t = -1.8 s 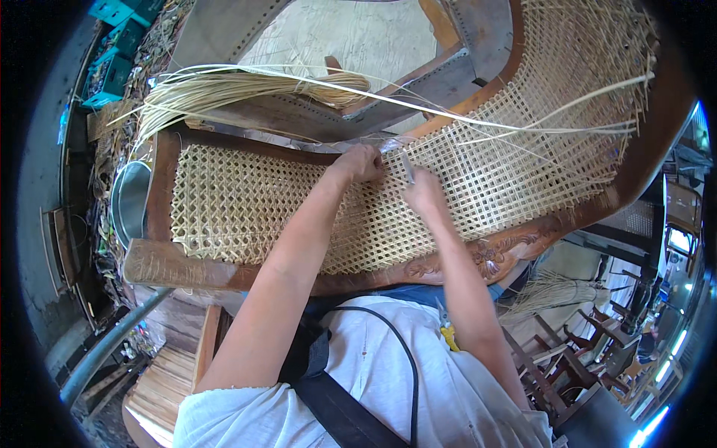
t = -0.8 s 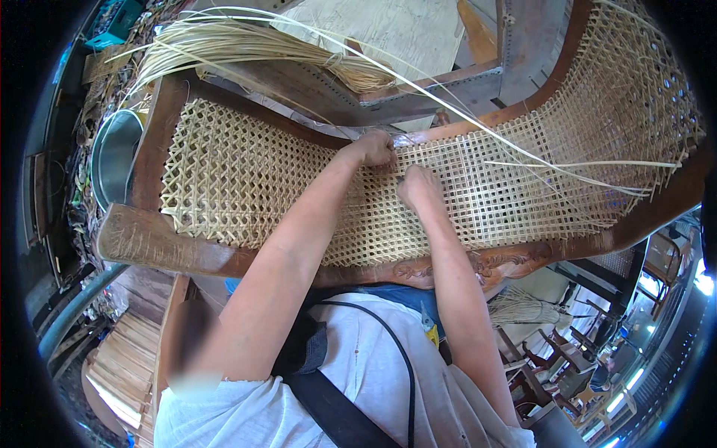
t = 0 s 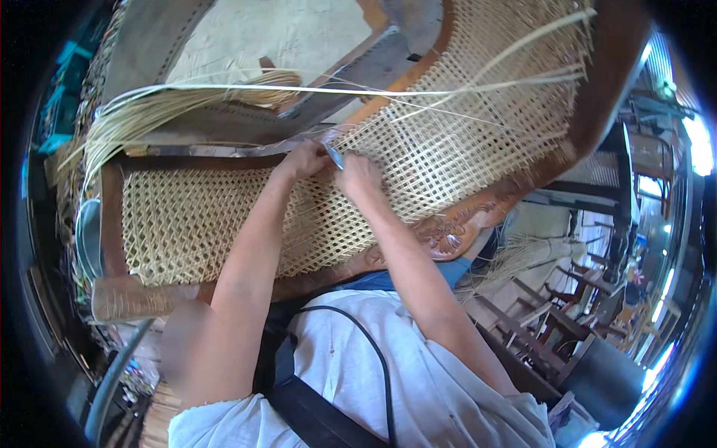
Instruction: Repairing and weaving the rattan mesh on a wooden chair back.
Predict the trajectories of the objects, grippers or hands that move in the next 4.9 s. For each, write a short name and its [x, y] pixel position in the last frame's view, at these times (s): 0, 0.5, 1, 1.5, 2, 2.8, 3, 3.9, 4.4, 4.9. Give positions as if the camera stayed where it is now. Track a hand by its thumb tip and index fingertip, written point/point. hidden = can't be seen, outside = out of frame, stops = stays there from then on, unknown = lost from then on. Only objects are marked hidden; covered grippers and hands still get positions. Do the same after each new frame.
small metal weaving tool: [335, 157] [327, 152] [364, 161] [358, 168] [355, 175] [347, 160] [378, 155] [361, 177] [366, 180] [372, 160]
thin rattan weaving strand: [333, 164] [322, 163] [347, 171] [351, 162] [347, 168] [344, 167] [359, 168] [350, 171] [357, 172] [359, 173]
left hand: [330, 162]/[329, 160] [330, 167]/[328, 160] [327, 172]/[329, 168] [343, 159]/[342, 161] [342, 164]/[344, 162] [340, 173]/[341, 167] [347, 171]/[346, 168] [352, 159]/[350, 164] [352, 164]/[350, 161] [348, 177]/[347, 170]
right hand: [344, 174]/[350, 169] [338, 175]/[339, 169] [378, 179]/[385, 170] [367, 175]/[373, 173] [366, 180]/[368, 181] [369, 181]/[367, 167] [395, 179]/[389, 160] [374, 184]/[373, 187] [369, 186]/[377, 186] [388, 185]/[384, 168]

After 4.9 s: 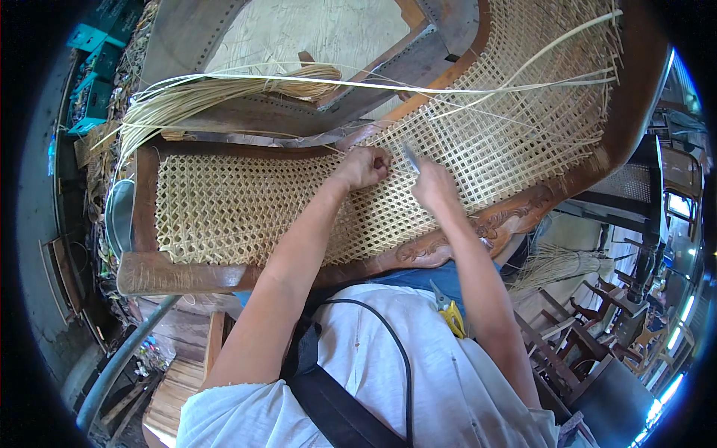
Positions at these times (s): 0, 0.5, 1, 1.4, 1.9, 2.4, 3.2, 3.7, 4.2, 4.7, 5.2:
small metal weaving tool: [411, 158] [379, 155] [497, 189] [487, 170] [407, 178] [408, 179] [422, 168] [412, 161] [448, 159] [425, 171] [419, 180]
thin rattan weaving strand: [398, 170] [344, 150] [425, 179] [446, 145] [391, 167] [393, 168] [396, 156] [398, 149] [437, 171] [423, 170] [410, 170]
left hand: [386, 173]/[386, 167] [325, 138]/[319, 137] [349, 143]/[341, 136] [434, 140]/[433, 143] [385, 158]/[383, 151] [386, 159]/[387, 153] [395, 167]/[396, 159] [392, 133]/[400, 129] [430, 180]/[425, 179] [395, 152]/[399, 151] [403, 167]/[403, 165]
right hand: [425, 184]/[423, 167] [395, 170]/[393, 165] [498, 203]/[502, 201] [476, 181]/[472, 180] [423, 182]/[422, 183] [413, 181]/[414, 181] [414, 179]/[428, 169] [418, 175]/[421, 168] [447, 175]/[450, 172] [430, 176]/[433, 171] [427, 186]/[430, 186]

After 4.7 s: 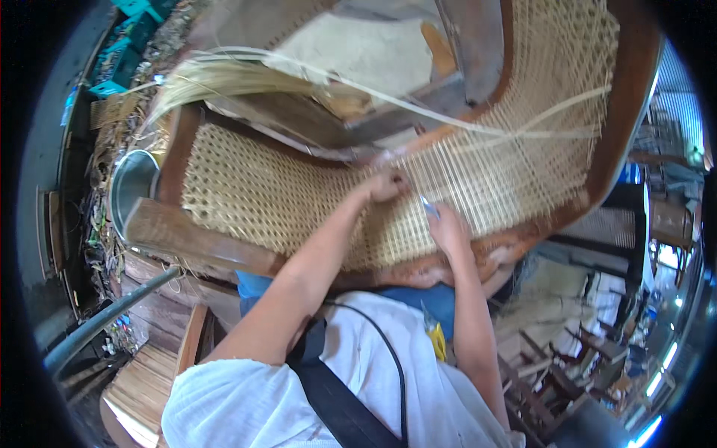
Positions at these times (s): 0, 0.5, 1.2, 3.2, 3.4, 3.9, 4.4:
small metal weaving tool: [429, 207] [422, 215] [436, 211] [487, 226] [485, 202] [461, 234] [435, 225]
thin rattan weaving strand: [427, 207] [415, 205] [425, 205] hidden [470, 216] [441, 211] [418, 207]
left hand: [405, 186]/[408, 186] [409, 201]/[409, 200] [417, 207]/[417, 202] [421, 210]/[421, 203] [463, 215]/[464, 223] [422, 197]/[421, 193] [411, 202]/[411, 198]
right hand: [433, 212]/[436, 208] [429, 221]/[431, 222] [435, 225]/[441, 222] [480, 227]/[485, 227] [471, 209]/[470, 215] [460, 243]/[466, 233] [441, 229]/[445, 230]

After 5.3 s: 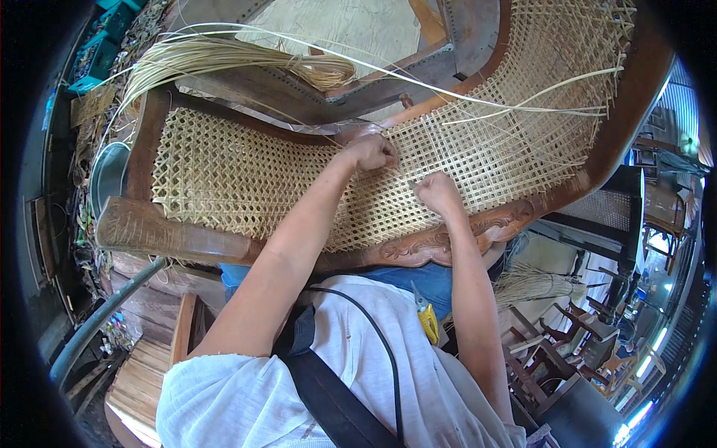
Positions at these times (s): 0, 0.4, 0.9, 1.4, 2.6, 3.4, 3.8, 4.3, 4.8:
small metal weaving tool: [414, 186] [415, 186] [437, 184] [430, 183] [429, 189] [419, 178] [483, 199] [475, 185] [431, 200]
thin rattan weaving strand: [401, 175] [410, 180] [418, 182] [418, 173] [416, 181] [414, 186] [440, 187] [429, 187] [419, 187]
left hand: [393, 165]/[394, 161] [404, 171]/[404, 169] [408, 179]/[404, 171] [408, 173]/[407, 175] [409, 182]/[410, 178] [408, 186]/[405, 182] [408, 180]/[407, 176] [428, 169]/[428, 168] [412, 175]/[410, 175]
right hand: [418, 189]/[419, 191] [419, 188]/[419, 191] [439, 194]/[442, 185] [437, 195]/[442, 194] [432, 203]/[439, 200] [419, 184]/[422, 182] [482, 207]/[485, 206] [472, 197]/[470, 190] [440, 208]/[440, 211]

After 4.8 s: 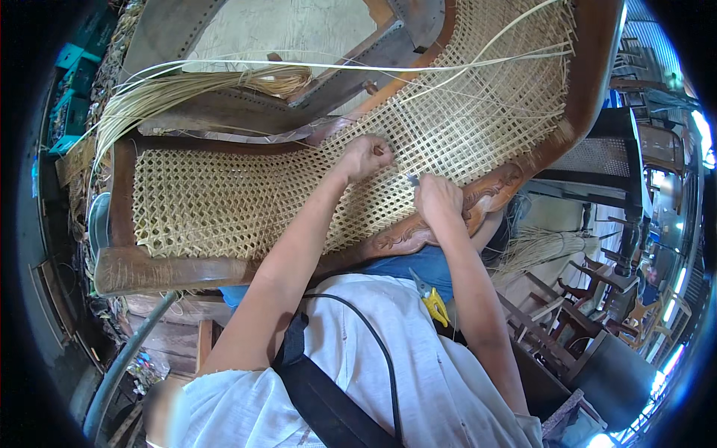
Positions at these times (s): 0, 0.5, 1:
small metal weaving tool: [413, 180] [412, 178] [470, 174]
thin rattan weaving strand: [399, 169] [404, 172] [429, 177]
right hand: [424, 186]/[425, 189] [420, 180]/[425, 181] [470, 194]/[471, 180]

